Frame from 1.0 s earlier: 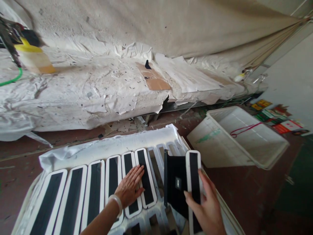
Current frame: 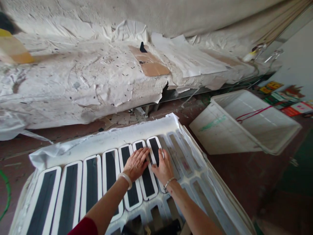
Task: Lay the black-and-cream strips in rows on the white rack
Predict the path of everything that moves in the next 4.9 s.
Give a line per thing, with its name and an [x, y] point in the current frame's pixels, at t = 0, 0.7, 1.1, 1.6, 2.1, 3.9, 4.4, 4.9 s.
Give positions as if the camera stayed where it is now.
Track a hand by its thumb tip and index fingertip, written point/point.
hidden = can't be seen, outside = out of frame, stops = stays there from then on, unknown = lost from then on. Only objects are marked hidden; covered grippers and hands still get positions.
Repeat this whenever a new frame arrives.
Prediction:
black-and-cream strip: [157, 157] [155, 156] [156, 157] [161, 163] stops
black-and-cream strip: hidden hidden hidden hidden hidden hidden outside [194, 167]
left hand: [147, 162]/[150, 151] [148, 161]/[150, 150] [148, 161]/[150, 151] [152, 163]/[150, 150] [152, 163]/[150, 150] [154, 165]/[152, 150] [154, 165]/[151, 150] [155, 164]/[160, 155]
right hand: [156, 165]/[159, 149] [152, 164]/[158, 151] [156, 163]/[157, 152] [170, 231]/[161, 200] unknown

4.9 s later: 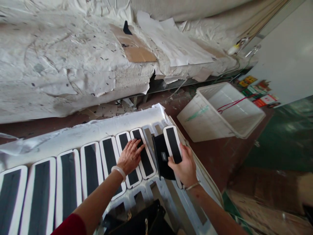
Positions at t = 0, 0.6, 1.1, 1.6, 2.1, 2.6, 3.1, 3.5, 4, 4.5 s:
black-and-cream strip: [175, 153] [164, 135] [154, 141] [153, 142] [153, 142] [155, 146] stops
black-and-cream strip: hidden hidden hidden hidden hidden hidden outside outside outside [195, 185]
left hand: [139, 153]/[144, 145] [147, 151]/[148, 144] [147, 149]/[148, 139] [147, 148]/[149, 138] [149, 148]/[149, 138] [151, 149]/[149, 138] [151, 150]/[149, 138] [152, 150]/[149, 138] [152, 150]/[149, 138] [151, 150]/[152, 140]
right hand: [172, 157]/[179, 143] [164, 144]/[168, 131] [153, 147]/[158, 136] [151, 147]/[156, 136] [154, 145]/[156, 137] [158, 156]/[160, 147] [156, 234]/[148, 222] outside outside/[173, 226] [195, 202]/[202, 176]

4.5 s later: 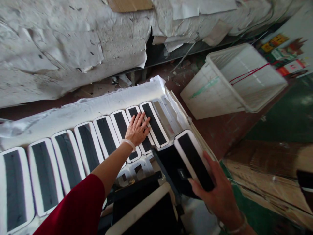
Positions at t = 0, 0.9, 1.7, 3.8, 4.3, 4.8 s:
black-and-cream strip: [195, 162] [177, 103] [162, 112] [166, 118] stops
black-and-cream strip: hidden hidden hidden [172, 210] [196, 186] [219, 162]
left hand: [149, 128]/[149, 118] [153, 128]/[152, 119] [153, 122]/[155, 112] [157, 119]/[158, 112] [157, 119]/[158, 112] [164, 121]/[159, 111]
right hand: [193, 177]/[204, 153] [179, 114]/[188, 98] [161, 119]/[168, 107] [178, 220]/[169, 223] unknown

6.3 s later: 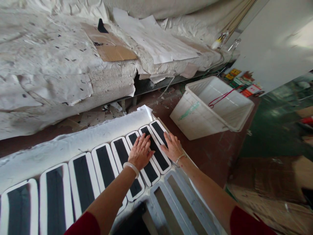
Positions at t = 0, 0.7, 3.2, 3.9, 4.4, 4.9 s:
pile of black-and-cream strips: [134, 224] [134, 224] outside outside stops
left hand: [154, 151]/[151, 141] [155, 146]/[154, 136] outside unknown

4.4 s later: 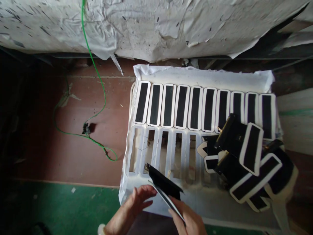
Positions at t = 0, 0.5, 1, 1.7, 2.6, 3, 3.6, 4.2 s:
black-and-cream strip: [166, 195] [148, 180] [132, 162] [132, 150] [133, 155] [134, 153] [134, 150] [135, 150]
left hand: [140, 189]/[154, 193] [126, 171]/[131, 167] [121, 160]/[123, 154] [120, 158]/[119, 151] [130, 151]/[130, 153] [129, 149]/[128, 153] [128, 146]/[126, 149] [136, 155]/[140, 142]

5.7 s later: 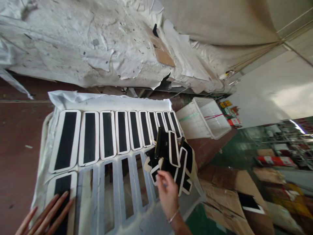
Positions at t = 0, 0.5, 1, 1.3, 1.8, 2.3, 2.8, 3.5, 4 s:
black-and-cream strip: [173, 149] [173, 149] [144, 173] [109, 201] [97, 193] [84, 210] [83, 207] [86, 207] [84, 209]
right hand: [157, 178]/[154, 176] [170, 144]/[175, 144] unknown

